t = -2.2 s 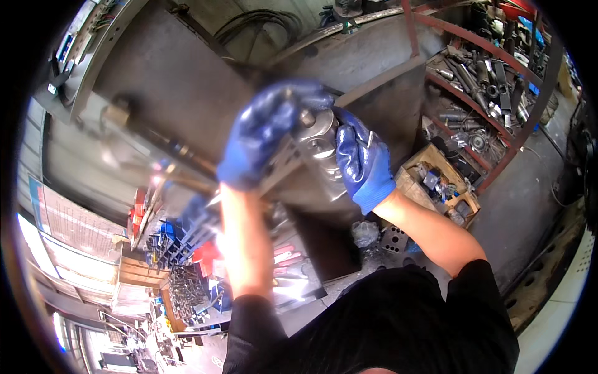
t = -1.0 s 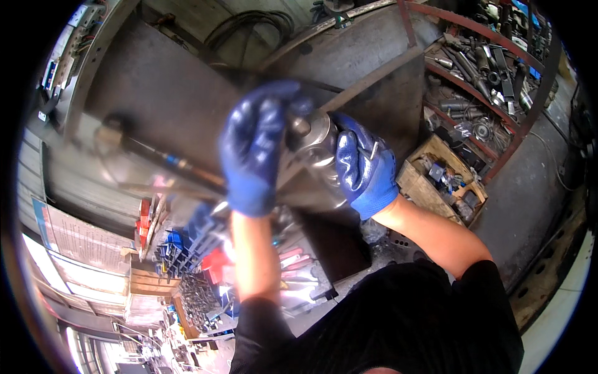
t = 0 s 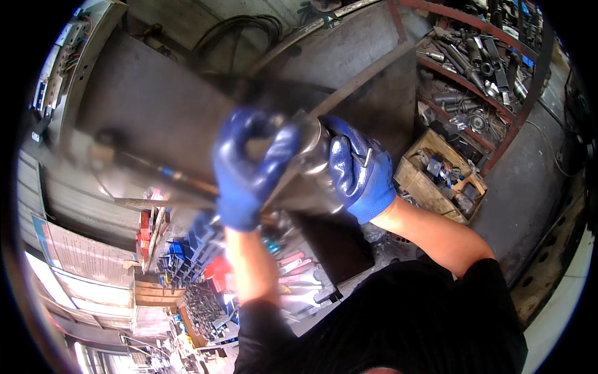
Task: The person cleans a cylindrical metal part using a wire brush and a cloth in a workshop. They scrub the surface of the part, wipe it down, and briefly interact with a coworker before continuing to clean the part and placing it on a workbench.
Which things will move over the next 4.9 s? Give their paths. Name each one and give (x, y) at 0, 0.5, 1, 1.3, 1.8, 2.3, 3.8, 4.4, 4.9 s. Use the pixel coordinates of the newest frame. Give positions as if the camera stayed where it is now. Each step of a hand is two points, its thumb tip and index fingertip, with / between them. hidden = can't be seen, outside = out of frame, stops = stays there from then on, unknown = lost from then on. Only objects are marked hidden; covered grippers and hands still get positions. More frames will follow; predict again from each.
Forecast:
L-shaped steel hex key: (368, 157) (361, 159) (360, 160) (359, 160) (361, 158) hidden (276, 104) (281, 91) (279, 42)
short steel tool bit: (292, 133) (291, 133) (288, 130) (288, 130) (287, 128) hidden hidden hidden (307, 110)
blue rubber-coated work glove: (360, 173) (358, 172) (358, 172) (357, 172) (360, 172) (358, 170) (346, 87) (348, 93) (347, 65)
left hand: (287, 133)/(277, 122) (284, 112)/(276, 142) (268, 104)/(258, 126) (268, 102)/(258, 132) (265, 99)/(265, 124) (278, 115)/(274, 135) (306, 138)/(304, 116) (351, 151)/(310, 111) (355, 143)/(311, 105)
right hand: (334, 140)/(326, 117) (332, 141)/(326, 118) (331, 143)/(327, 119) (330, 143)/(326, 118) (333, 142)/(327, 120) (330, 140)/(327, 118) (290, 114)/(310, 98) (292, 119)/(314, 102) (275, 97)/(331, 81)

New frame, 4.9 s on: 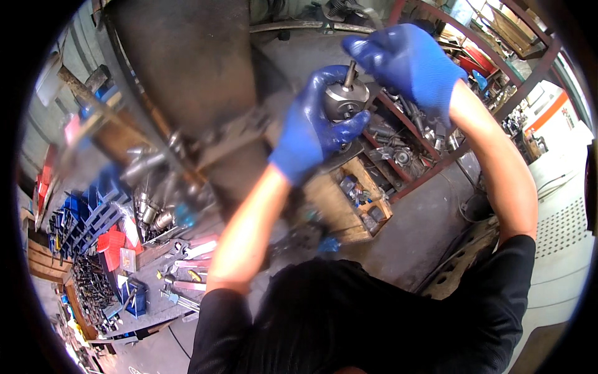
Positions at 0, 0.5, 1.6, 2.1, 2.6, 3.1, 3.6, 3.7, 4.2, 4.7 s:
L-shaped steel hex key: (376, 21) (363, 43) (409, 165) (323, 202) (352, 162) (374, 152) (394, 141) (394, 137) (384, 138) (357, 147)
short steel tool bit: (350, 75) (352, 84) (339, 80) stops
blue rubber-coated work glove: (409, 65) (401, 74) (404, 166) (382, 182) (392, 140) (392, 126) (402, 119) (404, 121) (400, 124) (394, 125)
left hand: (368, 118)/(346, 74) (373, 120)/(351, 75) (351, 193)/(347, 174) (281, 233)/(275, 223) (339, 212)/(341, 211) (388, 204)/(389, 198) (409, 170)/(417, 181) (408, 160)/(419, 165) (413, 159)/(413, 179) (367, 188)/(356, 178)
right hand: (346, 49)/(376, 67) (341, 63)/(363, 62) (382, 160)/(362, 176) (364, 195)/(341, 175) (369, 121)/(357, 131) (366, 106)/(355, 121) (381, 89)/(364, 118) (383, 89)/(366, 119) (375, 93)/(359, 123) (359, 112)/(356, 110)

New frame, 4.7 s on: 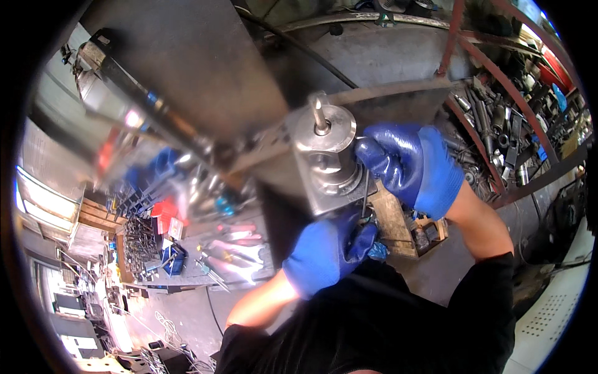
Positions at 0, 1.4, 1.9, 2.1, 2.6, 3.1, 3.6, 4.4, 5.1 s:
L-shaped steel hex key: (365, 187) (366, 184) (349, 82) hidden hidden hidden hidden hidden hidden
blue rubber-coated work glove: (411, 168) (406, 168) (406, 119) (394, 111) (350, 92) (384, 103) (375, 90) (344, 266) (363, 303)
left hand: (373, 233)/(369, 217) (312, 109)/(322, 93) (334, 166)/(304, 92) (348, 171)/(314, 98) (328, 152)/(305, 115) (356, 164)/(335, 127) (367, 162)/(340, 113) (343, 291)/(346, 274) (257, 268)/(263, 272)
right hand: (360, 149)/(366, 142) (369, 140)/(356, 131) (336, 101)/(327, 69) (322, 119)/(305, 102) (299, 110)/(281, 113) (324, 105)/(304, 112) (337, 96)/(318, 86) (326, 252)/(319, 241) (347, 287)/(347, 282)

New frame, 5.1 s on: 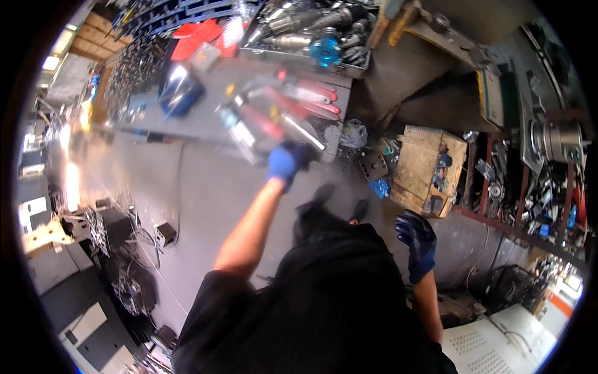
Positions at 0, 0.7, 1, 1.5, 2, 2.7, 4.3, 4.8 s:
blue rubber-coated work glove: (417, 243) (437, 293) (455, 298) (485, 281) (500, 279) (506, 291) (547, 268) (557, 255)
left hand: (306, 145)/(307, 152) (282, 115)/(280, 109) (394, 209)/(394, 205) (458, 240)/(451, 236) (487, 265)/(484, 261) (513, 285)/(511, 283) (547, 264)/(546, 262) (554, 256)/(554, 254)
right hand: (412, 219)/(407, 212) (447, 279)/(443, 274) (463, 286)/(460, 280) (490, 269)/(485, 264) (500, 270)/(498, 266) (507, 285)/(503, 285) (548, 267)/(547, 266) (557, 255)/(557, 253)

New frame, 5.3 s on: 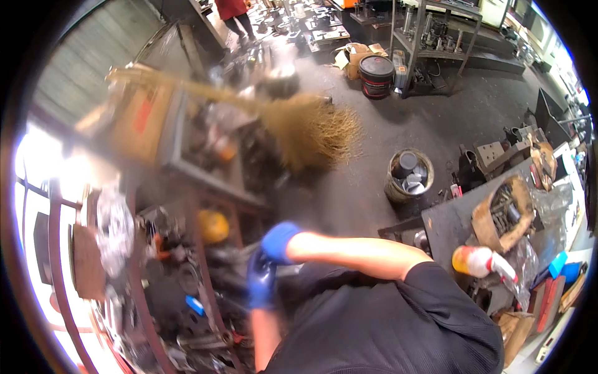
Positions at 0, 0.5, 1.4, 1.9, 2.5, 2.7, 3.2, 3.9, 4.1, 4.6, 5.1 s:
blue rubber-coated work glove: (278, 243) (316, 103) (309, 6) outside outside outside outside (225, 4) outside outside outside
left hand: (273, 260)/(265, 247) (290, 90)/(294, 96) (286, 9)/(287, 12) (256, 4)/(251, 8) (245, 1)/(244, 3) (240, 1)/(237, 2) (222, 1)/(221, 2) (215, 5)/(215, 8) (217, 1)/(216, 2) (215, 2)/(215, 2) outside
right hand: (275, 256)/(276, 252) (305, 86)/(297, 88) (298, 2)/(293, 7) outside outside outside outside outside outside outside outside

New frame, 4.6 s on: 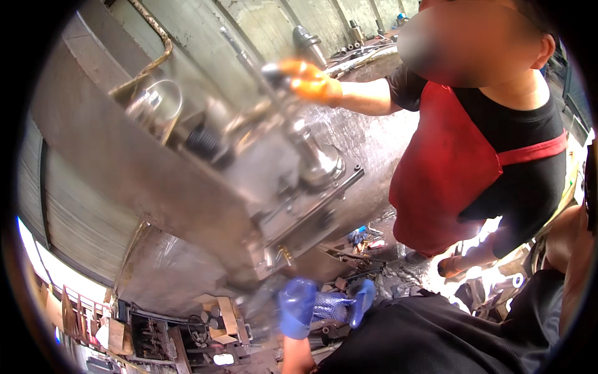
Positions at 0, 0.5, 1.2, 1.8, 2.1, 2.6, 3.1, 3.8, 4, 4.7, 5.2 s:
blue rubber-coated work glove: (338, 307) (344, 291) (397, 236) (406, 227) (402, 229) (397, 230) (400, 237) (393, 247) (382, 258) (339, 317) (320, 320)
left hand: (314, 287)/(311, 286) (316, 276)/(314, 272) (238, 100)/(233, 89) (238, 55)/(227, 55) (230, 57)/(230, 57) (241, 80)/(247, 75) (246, 97)/(258, 84) (298, 151)/(289, 140) (357, 258)/(353, 238) (345, 348)/(344, 337) (317, 344)/(313, 337)
right hand: (539, 216)/(560, 190) (483, 207)/(503, 159) (401, 249)/(396, 238) (415, 239)/(410, 233) (412, 237)/(406, 231) (409, 241)/(405, 235) (407, 245)/(401, 236) (400, 251)/(395, 245) (387, 256)/(384, 257) (340, 310)/(331, 319) (326, 318)/(326, 325)

